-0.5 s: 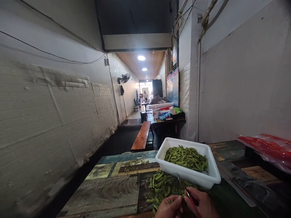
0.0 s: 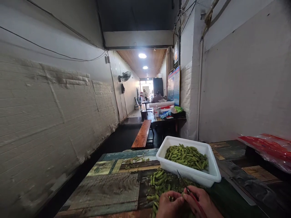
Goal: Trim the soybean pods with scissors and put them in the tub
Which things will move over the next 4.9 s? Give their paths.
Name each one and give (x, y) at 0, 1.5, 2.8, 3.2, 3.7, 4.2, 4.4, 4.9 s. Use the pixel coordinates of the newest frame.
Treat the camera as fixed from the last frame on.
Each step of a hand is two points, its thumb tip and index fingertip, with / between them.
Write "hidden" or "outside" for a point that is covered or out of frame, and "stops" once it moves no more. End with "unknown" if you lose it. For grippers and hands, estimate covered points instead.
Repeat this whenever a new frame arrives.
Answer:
red-handled scissors: (189, 192) (186, 204) outside (201, 205) (196, 201) (191, 207) (191, 209) (188, 202)
handful of green soybean pods: (173, 198) (169, 195) (156, 183) (163, 186) (173, 189) (173, 194) (173, 194) (168, 192)
left hand: (182, 196)/(180, 198) (179, 188)/(176, 191) (164, 179)/(161, 182) (181, 209)/(185, 209) (179, 187)/(175, 192) (180, 193)/(178, 198) (181, 192)/(177, 197) (178, 187)/(176, 190)
right hand: (182, 192)/(184, 199) (181, 203)/(190, 212) outside (195, 200)/(205, 208) (187, 198)/(197, 206) (182, 205)/(194, 217) (182, 206)/(194, 217) (182, 204)/(193, 214)

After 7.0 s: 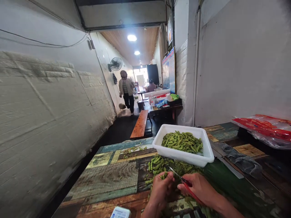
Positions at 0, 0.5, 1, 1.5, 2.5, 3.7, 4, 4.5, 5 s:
red-handled scissors: (184, 182) (186, 180) (186, 186) (193, 180) (192, 180) (190, 186) (190, 177) (189, 183) (186, 182)
handful of green soybean pods: (165, 176) (160, 166) (166, 126) hidden hidden hidden hidden hidden hidden
handful of green soybean pods: hidden hidden hidden hidden hidden (173, 180) (173, 175) (177, 177) (169, 175)
left hand: (174, 172)/(173, 179) (160, 158)/(162, 164) (167, 121)/(166, 123) (178, 178)/(180, 176) (178, 178)/(179, 178) (178, 176)/(180, 180) (175, 172)/(172, 172) (181, 176)/(179, 173) (175, 171)/(174, 170)
right hand: (179, 186)/(189, 192) (183, 182)/(188, 187) (185, 187)/(189, 188) (189, 176)/(195, 178) (187, 177)/(193, 179) (181, 184)/(192, 189) (182, 174)/(191, 181) (179, 178)/(188, 184) (179, 181)/(189, 187)

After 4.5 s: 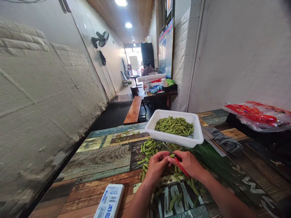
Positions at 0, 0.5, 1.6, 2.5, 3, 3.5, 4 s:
handful of green soybean pods: (167, 157) (160, 155) (164, 157) (161, 154) (159, 156) (154, 157) hidden
left hand: (171, 156)/(170, 154) (166, 152)/(165, 151) (167, 159)/(167, 159) (166, 153)/(164, 153) (165, 152)/(161, 154) (154, 153)/(153, 152) (170, 167)/(173, 167)

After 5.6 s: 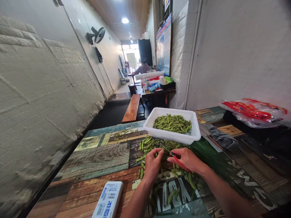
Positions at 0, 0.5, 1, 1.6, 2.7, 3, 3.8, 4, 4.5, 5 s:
red-handled scissors: (175, 157) (175, 153) (174, 157) (176, 155) (177, 152) (176, 153) (174, 158) stops
handful of green soybean pods: (158, 154) (156, 153) (154, 152) (158, 154) (167, 157) (164, 157) (157, 155) stops
left hand: (164, 150)/(164, 151) (162, 149)/(160, 148) (160, 147)/(158, 148) (165, 150)/(165, 152) (174, 157)/(173, 156) (172, 155)/(172, 155) (164, 151)/(162, 153) (164, 150)/(162, 152) (166, 153)/(166, 156) (161, 148)/(161, 152)
right hand: (169, 159)/(178, 162) (168, 154)/(176, 158) (168, 159)/(177, 162) (169, 156)/(178, 161) (173, 151)/(169, 151) (170, 153)/(165, 152) (168, 159)/(174, 159) (167, 159)/(175, 161) (167, 160)/(174, 161) (167, 156)/(175, 160)

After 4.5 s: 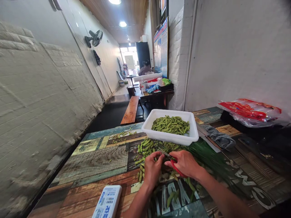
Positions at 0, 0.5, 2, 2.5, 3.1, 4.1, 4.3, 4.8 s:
red-handled scissors: (172, 160) (173, 158) (167, 155) (172, 150) (174, 151) (173, 150) (172, 157) (171, 161)
handful of green soybean pods: (157, 158) (157, 157) (152, 154) (160, 159) (160, 157) (160, 157) (155, 156) (156, 157)
left hand: (164, 154)/(164, 158) (159, 150)/(160, 154) (156, 148)/(155, 149) (166, 156)/(165, 155) (163, 156)/(163, 157) (165, 155)/(165, 157) (160, 151)/(160, 151) (162, 152)/(162, 153)
right hand: (166, 161)/(173, 163) (166, 157)/(174, 161) (169, 154)/(164, 145) (164, 151)/(164, 146) (168, 151)/(167, 145) (167, 152)/(167, 148) (166, 156)/(168, 158) (164, 160)/(173, 165)

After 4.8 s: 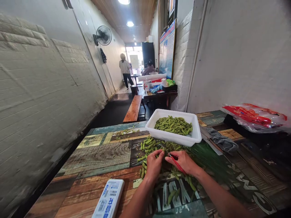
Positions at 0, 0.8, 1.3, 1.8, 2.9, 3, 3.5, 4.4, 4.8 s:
red-handled scissors: (173, 160) (173, 159) (174, 158) (173, 159) (178, 191) (178, 178) (180, 158) (175, 158) (174, 160)
handful of green soybean pods: (159, 155) (159, 156) (157, 153) (159, 156) (143, 150) (144, 149) (150, 151) (160, 155) (158, 154)
left hand: (165, 151)/(165, 152) (166, 153)/(166, 155) (162, 148)/(159, 152) (164, 149)/(161, 154) (143, 141)/(140, 146) (145, 141)/(142, 146) (163, 159)/(163, 160) (167, 150)/(165, 151) (166, 150)/(163, 152)
right hand: (166, 159)/(174, 164) (165, 158)/(175, 166) (166, 156)/(172, 163) (165, 157)/(172, 165) (173, 206)/(179, 194) (172, 185)/(178, 178) (174, 158)/(181, 158) (168, 159)/(177, 164) (166, 160)/(177, 165)

